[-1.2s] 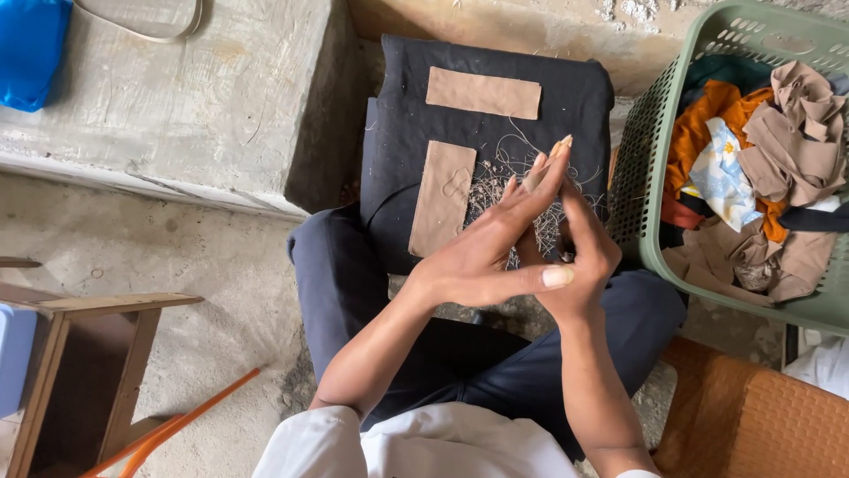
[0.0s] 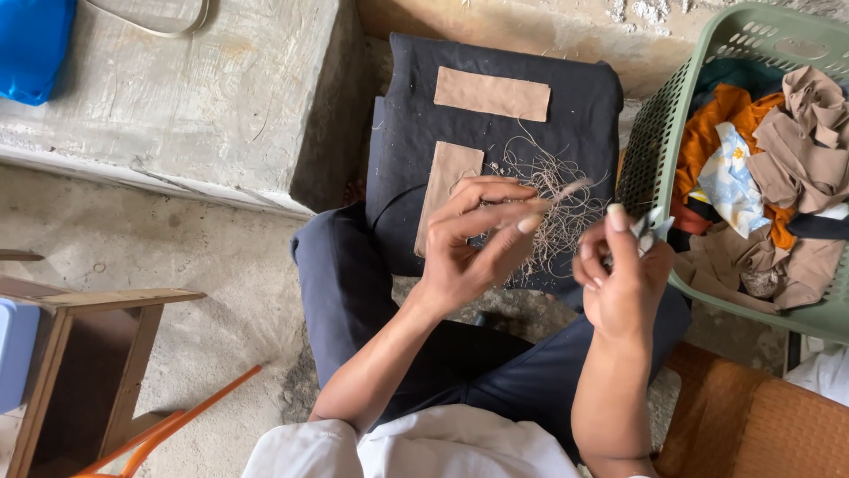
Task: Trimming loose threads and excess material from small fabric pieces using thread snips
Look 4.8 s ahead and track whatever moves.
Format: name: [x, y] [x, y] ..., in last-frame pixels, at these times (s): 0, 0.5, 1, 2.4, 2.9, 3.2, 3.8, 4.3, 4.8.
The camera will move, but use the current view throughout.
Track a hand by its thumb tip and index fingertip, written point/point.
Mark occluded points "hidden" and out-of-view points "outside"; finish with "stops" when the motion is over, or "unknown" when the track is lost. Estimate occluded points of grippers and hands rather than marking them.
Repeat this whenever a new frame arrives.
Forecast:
tan fabric piece: [562, 195] [532, 248] [527, 218] [567, 256] [556, 223] [555, 226] [556, 179] [572, 120] [582, 94]
metal thread snips: [646, 235] [619, 238] [628, 280] [649, 317] [661, 329] [677, 338] [693, 301] [709, 238] [721, 210]
left hand: [536, 224]/[544, 207] [444, 264]/[490, 232] [557, 264]/[554, 266] [571, 294]/[575, 243] [587, 303]/[563, 240] [588, 304]/[562, 245] [595, 280]/[549, 222] [606, 217]/[569, 150] [606, 196]/[579, 116]
right hand: [611, 212]/[587, 251] [565, 231]/[565, 243] [569, 273]/[572, 271] [590, 292]/[594, 299] [590, 302]/[599, 289] [624, 308]/[606, 300] [634, 280]/[615, 269] [650, 215]/[624, 220] [653, 194]/[646, 204]

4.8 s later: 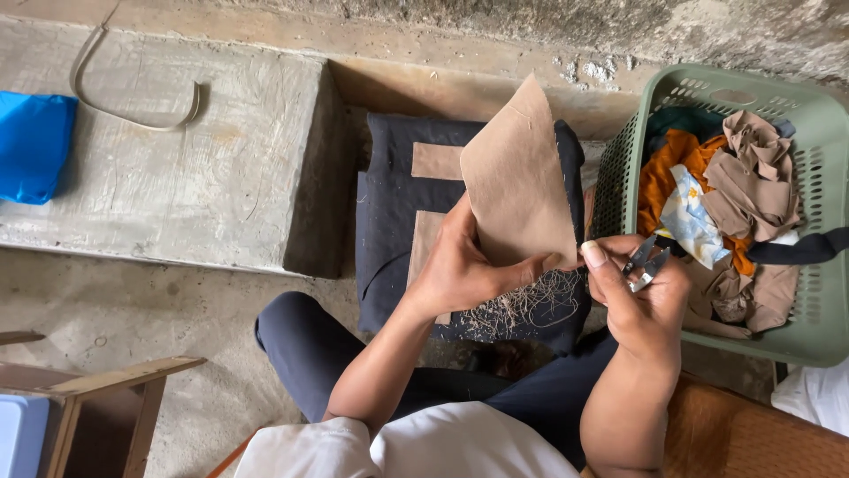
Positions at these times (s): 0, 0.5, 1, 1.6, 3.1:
tan fabric piece: [521, 177] [526, 187] [509, 181] [498, 200] [512, 203]
metal thread snips: [645, 264] [640, 274] [656, 266] [613, 284] [624, 276]
left hand: [547, 263]/[520, 196] [558, 269]/[525, 224] [550, 264]/[523, 221] [531, 270]/[515, 248] [553, 277]/[524, 257]
right hand: [590, 252]/[587, 260] [588, 260]/[577, 262] [606, 248]/[592, 245] [565, 269]/[555, 262] [578, 255]/[573, 271]

